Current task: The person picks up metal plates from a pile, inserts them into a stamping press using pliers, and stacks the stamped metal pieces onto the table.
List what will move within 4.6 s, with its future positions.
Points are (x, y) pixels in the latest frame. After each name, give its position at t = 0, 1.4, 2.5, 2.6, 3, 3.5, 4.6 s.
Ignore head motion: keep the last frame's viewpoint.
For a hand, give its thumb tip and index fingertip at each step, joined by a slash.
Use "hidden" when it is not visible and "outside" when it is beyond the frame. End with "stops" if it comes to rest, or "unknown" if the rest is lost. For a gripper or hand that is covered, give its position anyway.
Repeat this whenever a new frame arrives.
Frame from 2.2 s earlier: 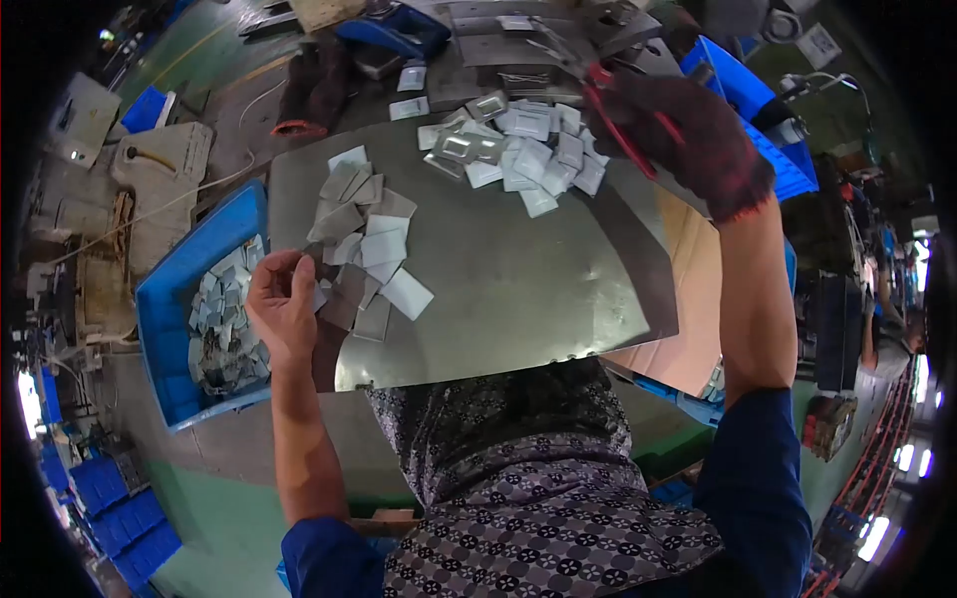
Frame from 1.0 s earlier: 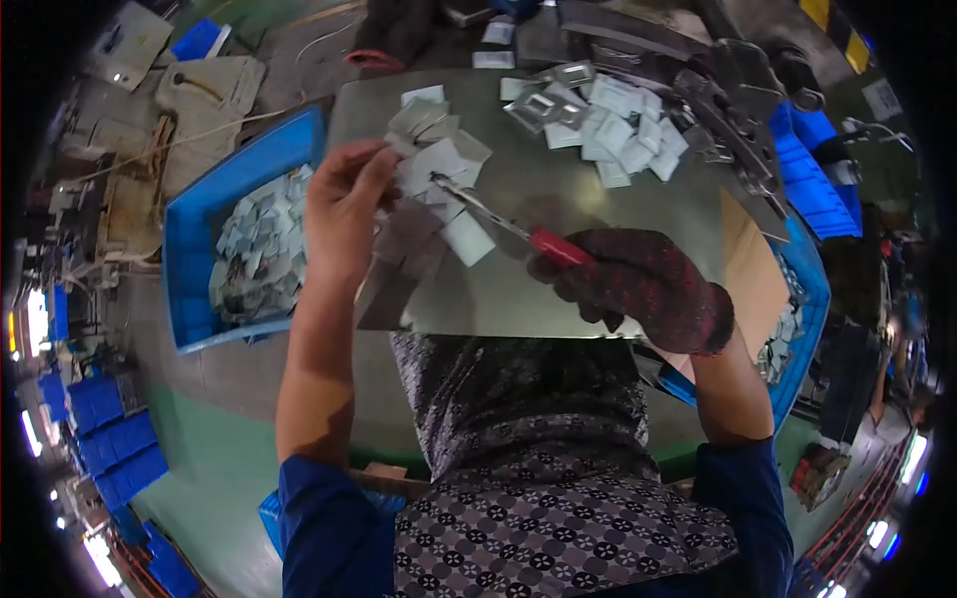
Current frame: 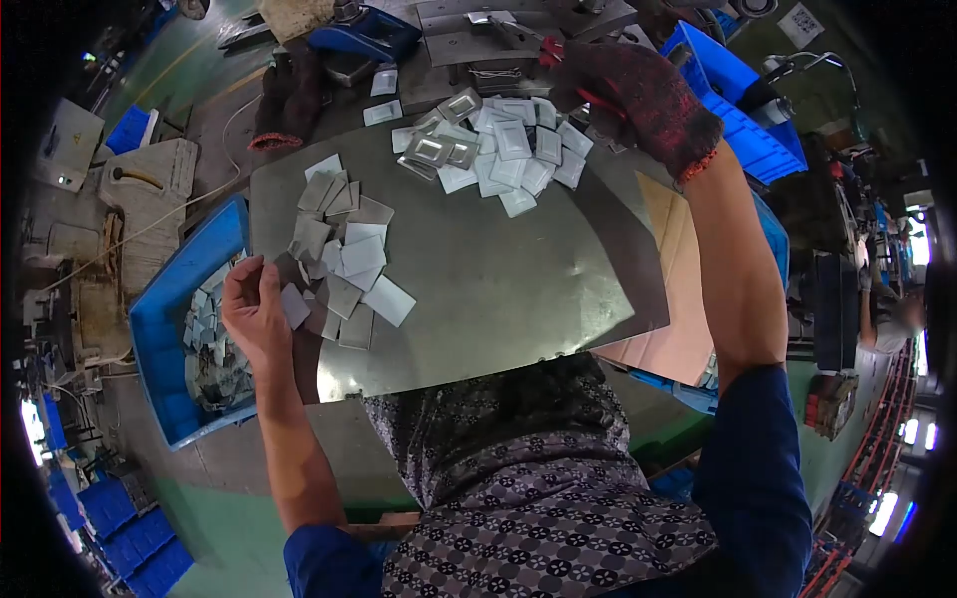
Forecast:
red-handled pliers: (546, 49) (421, 304) (539, 50) (544, 49) (498, 208) (487, 264) (577, 86)
small metal plate: hidden (334, 263) (473, 20) (478, 21) (439, 46) hidden hidden
small metal plate: hidden hidden hidden hidden (313, 274) (321, 295) (483, 57)
left hand: (266, 267)/(260, 258) (316, 262)/(316, 255) (278, 270)/(276, 266) (278, 270)/(276, 266) (308, 285)/(285, 264) (317, 309)/(309, 281) (291, 281)/(281, 275)
right hand: (578, 51)/(560, 69) (477, 338)/(455, 320) (570, 73)/(547, 86) (570, 64)/(547, 78) (571, 237)/(532, 213) (563, 290)/(531, 254) (611, 91)/(597, 119)

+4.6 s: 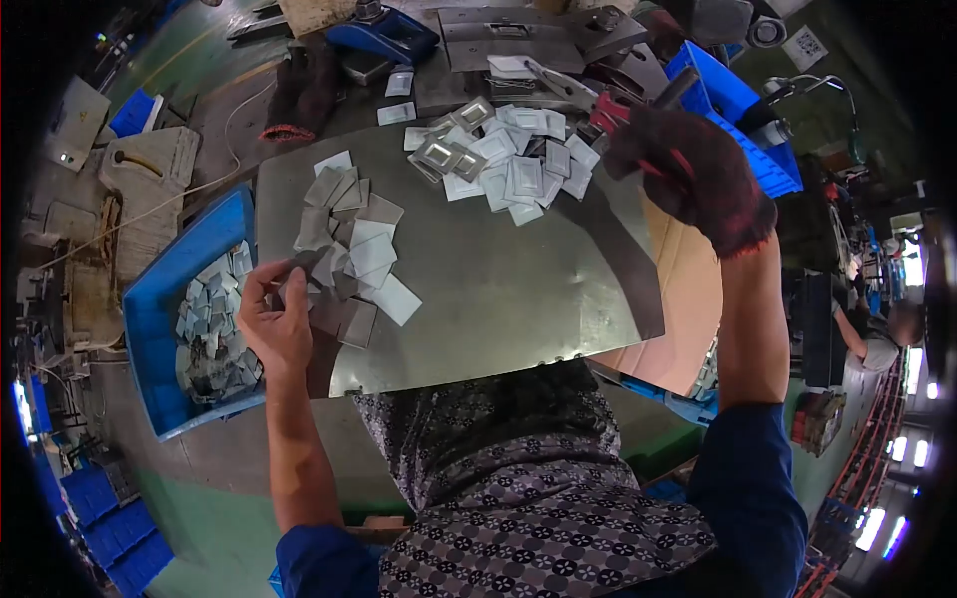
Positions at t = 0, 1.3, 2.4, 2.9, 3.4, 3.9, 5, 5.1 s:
red-handled pliers: (595, 102) (585, 89) (455, 307) (550, 137) (595, 97) (572, 84) (452, 304) (459, 298)
small metal plate: (510, 67) (510, 33) (510, 33) (510, 33) hidden hidden hidden hidden
small metal plate: (372, 254) (372, 254) (355, 245) (473, 72) (518, 48) (510, 33) stops
left hand: (297, 274)/(287, 266) (295, 273)/(288, 268) (324, 251)/(318, 243) (286, 263)/(278, 256) (288, 262)/(282, 258) (290, 264)/(284, 258) (345, 264)/(340, 256) (333, 255)/(327, 249)
right hand: (627, 109)/(611, 134) (601, 133)/(589, 122) (526, 347)/(488, 311) (588, 203)/(574, 168) (640, 121)/(617, 125) (610, 112)/(592, 117) (521, 338)/(494, 327) (520, 324)/(497, 323)

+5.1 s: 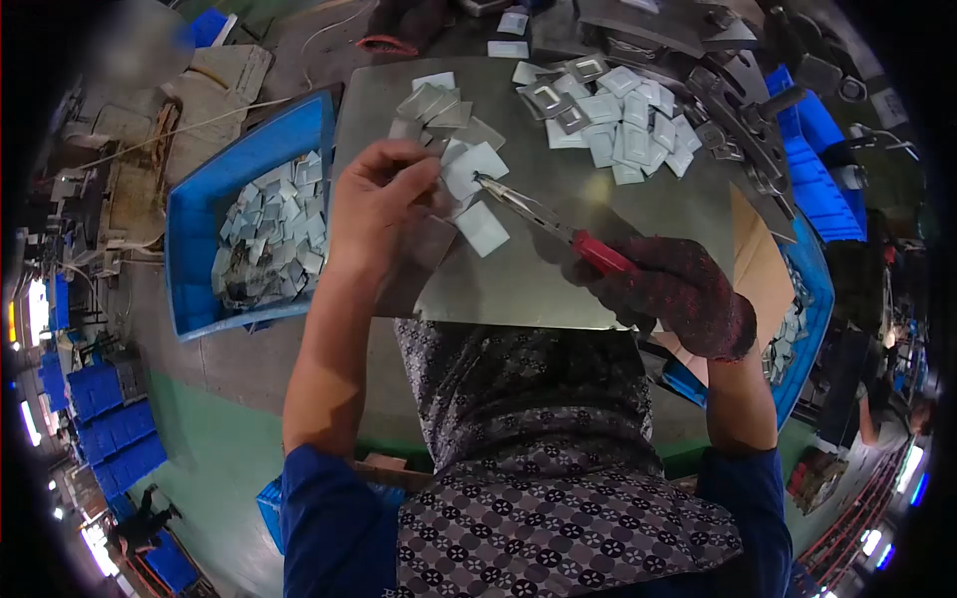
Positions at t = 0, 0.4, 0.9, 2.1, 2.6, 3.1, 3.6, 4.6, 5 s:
red-handled pliers: (565, 235) (712, 38) (703, 42) (547, 237) (690, 84) (709, 57) (695, 82) (622, 205) (558, 251)
small metal plate: (465, 173) outside outside hidden outside hidden hidden hidden hidden
small metal plate: hidden hidden hidden (441, 158) (619, 17) (646, 2) outside stops
small metal plate: (481, 229) (481, 229) (481, 229) (481, 229) (481, 229) (481, 229) (481, 229) (486, 209) (455, 181)
left hand: (430, 164)/(423, 157) (378, 178)/(363, 170) (379, 176)/(365, 169) (396, 158)/(399, 152) (363, 171)/(355, 163) (364, 171)/(357, 163) (370, 177)/(361, 168) (485, 229)/(479, 204) (456, 155)/(452, 156)
right hand: (627, 276)/(595, 271) (737, 67)/(717, 79) (727, 56)/(708, 73) (624, 265)/(596, 246) (725, 136)/(705, 136) (738, 115)/(726, 104) (738, 163)/(734, 120) (657, 270)/(627, 231) (609, 315)/(582, 287)

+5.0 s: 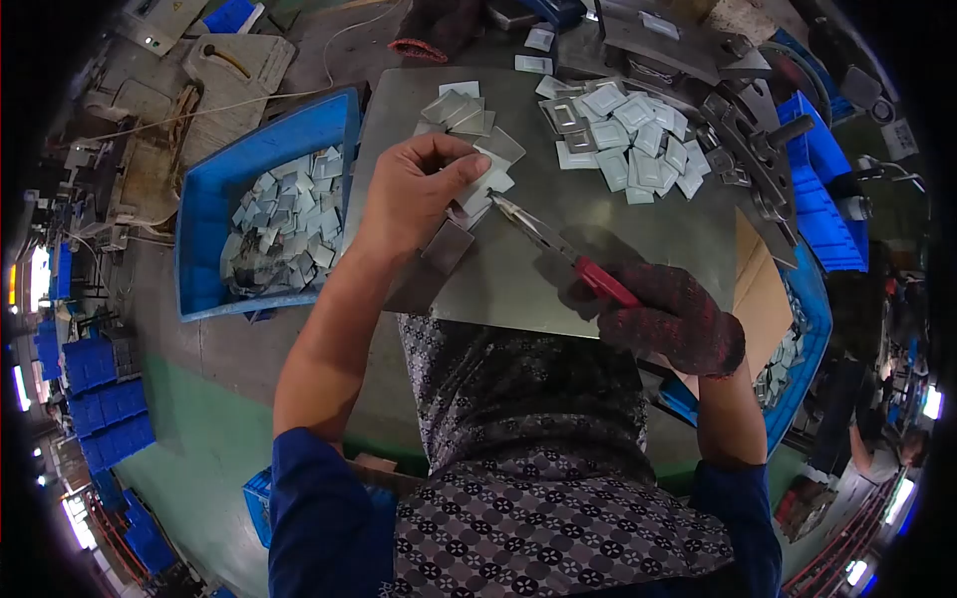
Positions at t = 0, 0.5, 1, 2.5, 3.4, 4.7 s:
red-handled pliers: (571, 259) (722, 72) (709, 74) (601, 243) (701, 113) (656, 182)
small metal plate: (478, 185) (679, 26) (672, 24) hidden (686, 29) hidden
small metal plate: (447, 248) (447, 248) (447, 248) (465, 245) (644, 41) (659, 32)
left hand: (481, 160)/(477, 162) (402, 174)/(393, 172) (403, 176)/(394, 174) (454, 265)/(461, 243) (400, 202)/(390, 190) (421, 231)/(409, 205)
right hand: (616, 321)/(591, 294) (748, 94)/(726, 98) (723, 126)/(713, 102) (665, 289)/(645, 251) (730, 168)/(707, 170) (711, 228)/(692, 223)

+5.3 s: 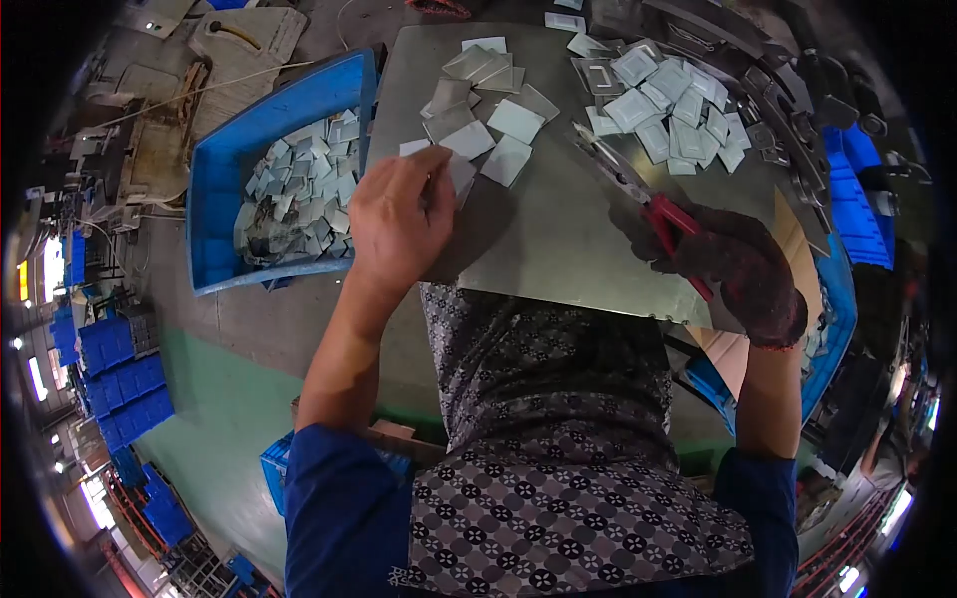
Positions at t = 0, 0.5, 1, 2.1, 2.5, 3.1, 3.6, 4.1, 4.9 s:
red-handled pliers: (650, 202) (605, 235) (786, 56) (678, 181) (629, 210) (615, 224) (786, 66) (791, 85) (717, 154)
small metal plate: (456, 175) (505, 156) outside outside outside outside hidden hidden hidden
small metal plate: (414, 149) (414, 149) (414, 149) (410, 161) (419, 160) (496, 140) outside (739, 21) outside
small metal plate: hidden (448, 193) (448, 193) (448, 193) (448, 193) (448, 193) (448, 193) (448, 193) (424, 166)
left hand: (449, 171)/(447, 152) (453, 134)/(446, 114) (400, 160)/(390, 144) (416, 166)/(387, 140) (422, 174)/(400, 141) (439, 139)/(429, 128) (408, 164)/(401, 161) (410, 165)/(402, 158) (430, 177)/(407, 154)
right hand: (711, 252)/(678, 230) (673, 287)/(641, 273) (805, 112)/(789, 96) (736, 234)/(712, 208) (710, 263)/(662, 247) (672, 277)/(645, 265) (815, 124)/(798, 98) (831, 116)/(810, 119) (739, 210)/(699, 194)

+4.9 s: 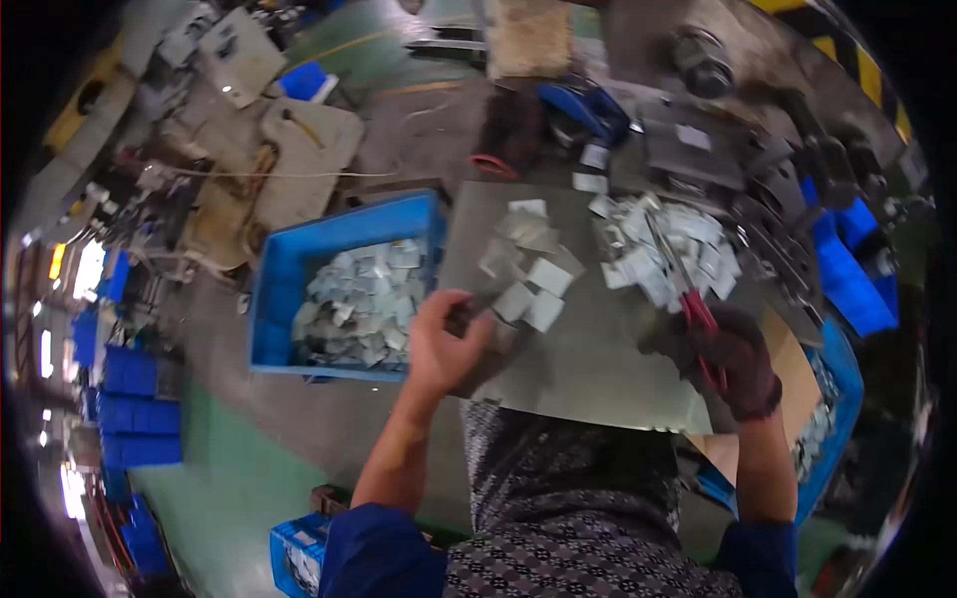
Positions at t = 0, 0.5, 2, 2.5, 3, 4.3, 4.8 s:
red-handled pliers: (691, 299) (642, 333) (744, 184) (740, 185) (688, 306) (739, 192) (737, 194)
small metal plate: (481, 309) (491, 327) (708, 148) (704, 144) hidden hidden hidden
small metal plate: hidden (502, 335) (502, 335) (502, 335) (496, 327) hidden (699, 159)
left hand: (486, 319)/(469, 298) (501, 340)/(495, 309) (470, 309)/(463, 293) (474, 309)/(466, 294) (502, 337)/(483, 303) (487, 307)/(480, 299) (488, 305)/(482, 300)
right hand: (704, 339)/(679, 330) (660, 364)/(640, 354) (765, 199)/(752, 215) (758, 195)/(746, 219) (729, 347)/(708, 327) (758, 228)/(741, 206) (750, 227)/(739, 213)

